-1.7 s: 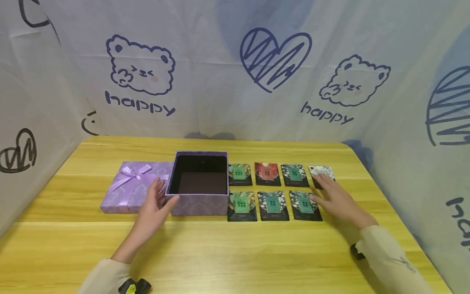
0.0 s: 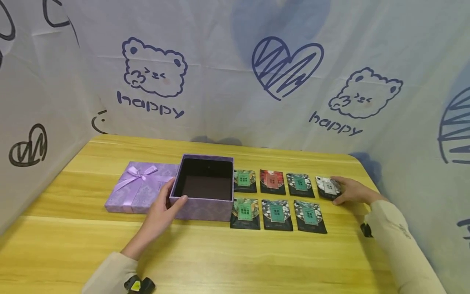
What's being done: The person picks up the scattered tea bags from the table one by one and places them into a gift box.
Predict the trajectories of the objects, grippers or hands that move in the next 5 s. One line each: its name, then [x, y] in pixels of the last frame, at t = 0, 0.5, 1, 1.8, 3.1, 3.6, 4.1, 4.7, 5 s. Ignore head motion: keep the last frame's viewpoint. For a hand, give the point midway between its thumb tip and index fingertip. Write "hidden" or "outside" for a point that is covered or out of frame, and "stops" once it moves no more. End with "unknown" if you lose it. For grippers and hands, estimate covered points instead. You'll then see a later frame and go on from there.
white and black tea bag: [328, 188] [333, 191] [328, 187] [298, 184] [253, 167] [237, 165] [216, 166] [200, 169] [198, 170]
right hand: [325, 189] [326, 190] [321, 185] [292, 183] [251, 167] [235, 165] [215, 166] [201, 168] [199, 170]

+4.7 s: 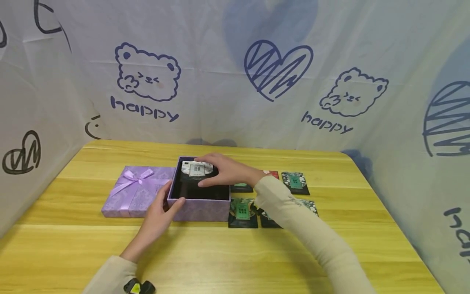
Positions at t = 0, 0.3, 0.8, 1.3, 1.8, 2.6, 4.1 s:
white and black tea bag: [197, 171] [195, 173] [194, 177] [194, 192] stops
right hand: [198, 170] [196, 172] [194, 176] [194, 176] [203, 171] [240, 180] [296, 206]

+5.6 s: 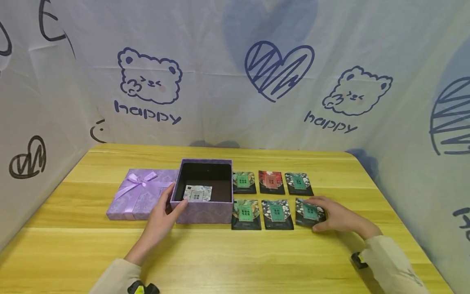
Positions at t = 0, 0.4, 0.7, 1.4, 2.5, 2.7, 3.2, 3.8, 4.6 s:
green and black floral tea bag: [310, 213] [306, 210] [301, 207] hidden [261, 189] [257, 188] [248, 178] [228, 173] [211, 179]

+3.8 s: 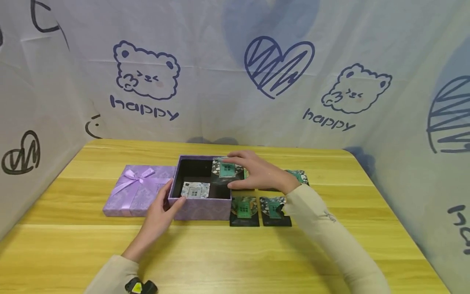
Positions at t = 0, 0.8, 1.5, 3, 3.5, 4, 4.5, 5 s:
green and black floral tea bag: [228, 171] [209, 177] [200, 183] [199, 194] stops
right hand: [225, 172] [206, 176] [198, 182] [219, 173] [251, 172] [274, 174] [282, 178] [291, 179]

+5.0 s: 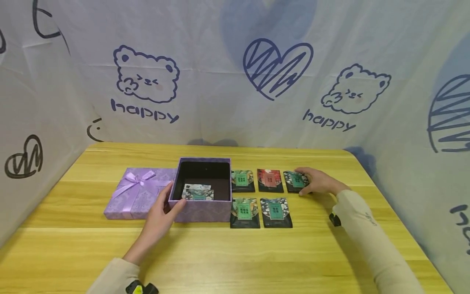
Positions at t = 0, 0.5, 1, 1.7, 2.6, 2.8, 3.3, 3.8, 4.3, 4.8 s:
teal and black floral tea bag: [296, 181] [296, 181] [298, 182] [297, 179] [287, 182] [282, 182] [271, 181] [261, 175] [246, 172] [233, 173]
right hand: [291, 180] [292, 180] [292, 181] [291, 177] [280, 181] [276, 180] [266, 179] [256, 174] [242, 171] [229, 172]

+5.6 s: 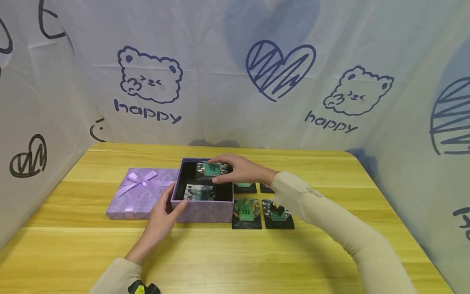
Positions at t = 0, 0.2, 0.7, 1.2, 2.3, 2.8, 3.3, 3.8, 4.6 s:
teal and black floral tea bag: [211, 171] [210, 170] [205, 172] [207, 183] [210, 192] stops
right hand: [210, 170] [208, 170] [203, 172] [201, 175] [232, 164] [247, 175] [261, 190] [271, 206] [275, 212]

